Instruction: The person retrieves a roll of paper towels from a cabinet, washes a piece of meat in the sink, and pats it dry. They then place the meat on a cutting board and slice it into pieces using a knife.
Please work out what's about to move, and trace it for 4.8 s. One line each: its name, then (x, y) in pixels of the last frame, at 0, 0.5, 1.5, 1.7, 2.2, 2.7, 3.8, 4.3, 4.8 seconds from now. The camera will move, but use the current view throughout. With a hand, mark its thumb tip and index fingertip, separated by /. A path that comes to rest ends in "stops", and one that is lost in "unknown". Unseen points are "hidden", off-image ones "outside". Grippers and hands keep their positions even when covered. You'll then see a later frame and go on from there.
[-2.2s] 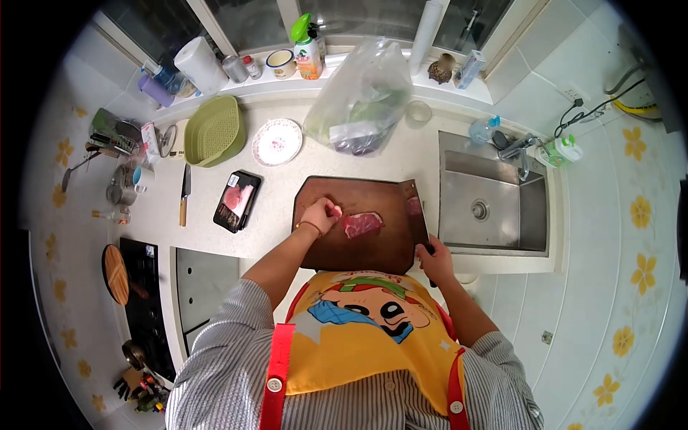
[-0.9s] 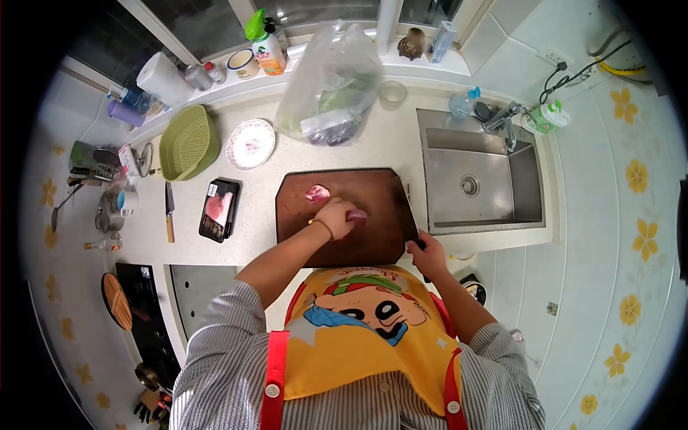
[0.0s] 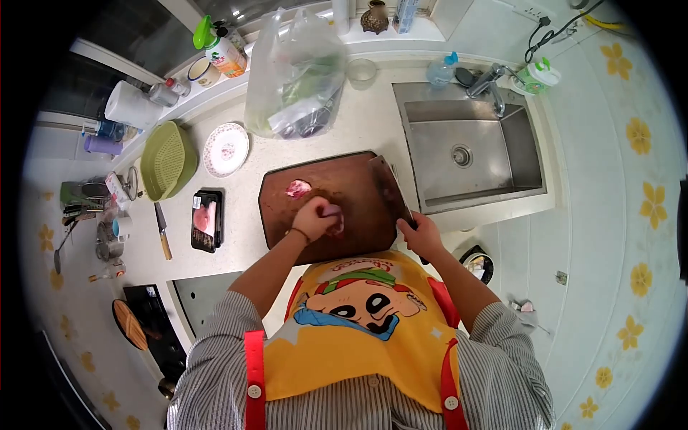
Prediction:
cleaver with dark handle: (391, 193) (374, 188) (386, 191) (387, 195) (385, 201) (374, 206) (358, 205) (382, 197) (383, 192)
large slab of red meat: (334, 217) (343, 229) (343, 218) (348, 215) (348, 207) hidden hidden (348, 207) (321, 223)
left hand: (335, 226)/(332, 217) (342, 232)/(342, 230) (355, 237)/(353, 227) (352, 224)/(353, 214) (351, 208)/(346, 204) (356, 228)/(364, 211) (356, 221)/(363, 210) (349, 214)/(343, 198) (314, 209)/(321, 208)
right hand: (401, 222)/(402, 223) (389, 215)/(392, 213) (397, 217)/(400, 218) (398, 221)/(402, 221) (397, 225)/(397, 218) (389, 231)/(388, 218) (383, 231)/(379, 215) (400, 224)/(398, 209) (399, 219)/(396, 209)

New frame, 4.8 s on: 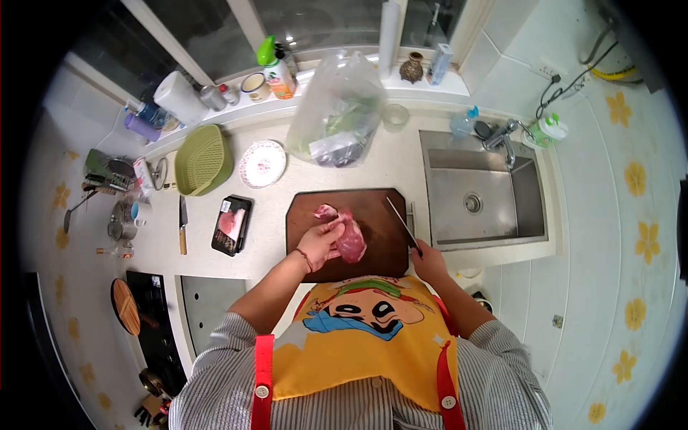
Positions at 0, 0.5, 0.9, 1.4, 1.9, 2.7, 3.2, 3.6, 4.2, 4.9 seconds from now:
cleaver with dark handle: (403, 224) (405, 251) (405, 256) (404, 258) (400, 254) (402, 236) (405, 231) (408, 230) (399, 221) (373, 233)
large slab of red meat: (349, 240) (324, 238) (309, 259) (300, 275) (317, 260) (355, 238) (371, 232) (358, 227) (362, 228) (362, 231)
left hand: (343, 228)/(349, 230) (303, 261)/(294, 190) (302, 300)/(298, 230) (316, 341)/(280, 224) (312, 318)/(298, 210) (352, 257)/(349, 236) (366, 225)/(363, 220) (371, 249)/(367, 229) (362, 233)/(365, 221) (367, 236)/(370, 226)
right hand: (414, 249)/(413, 241) (399, 253)/(400, 244) (401, 259)/(400, 249) (401, 264)/(400, 253) (399, 264)/(397, 254) (410, 264)/(411, 258) (414, 259)/(414, 251) (418, 256)/(417, 250) (412, 244)/(410, 237) (394, 253)/(393, 241)

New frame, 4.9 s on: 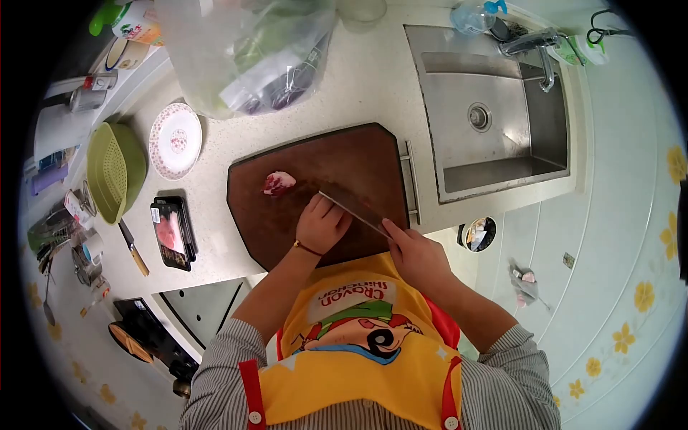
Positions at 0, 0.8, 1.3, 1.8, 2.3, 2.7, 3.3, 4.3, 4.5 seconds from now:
cleaver with dark handle: (356, 214) (356, 210) (338, 196) (357, 210) (346, 202) (371, 218) (372, 215) (361, 211) (378, 222)
right hand: (394, 244)/(388, 222) (389, 241)/(382, 220) (381, 231)/(373, 210) (388, 238)/(381, 219) (385, 234)/(377, 214) (403, 248)/(395, 228) (400, 247)/(394, 229) (393, 240)/(386, 221) (409, 254)/(402, 235)

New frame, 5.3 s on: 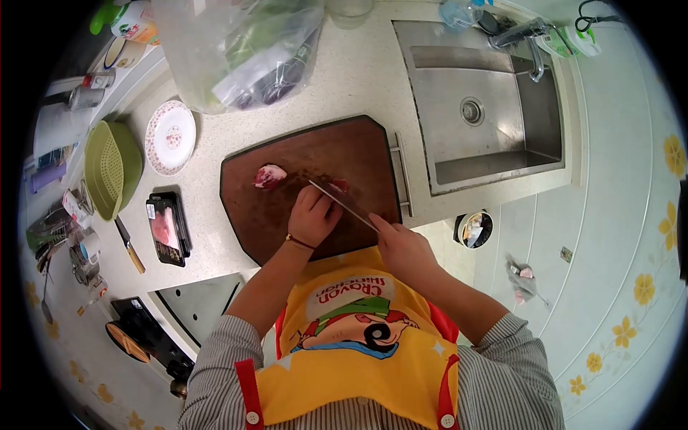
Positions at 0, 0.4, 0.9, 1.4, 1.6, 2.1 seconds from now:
cleaver with dark handle: (344, 205) (354, 211) (351, 203) (345, 195) (339, 189) (349, 195)
right hand: (383, 240)/(377, 216) (388, 243)/(381, 221) (384, 235)/(377, 215) (377, 228)/(369, 211) stops

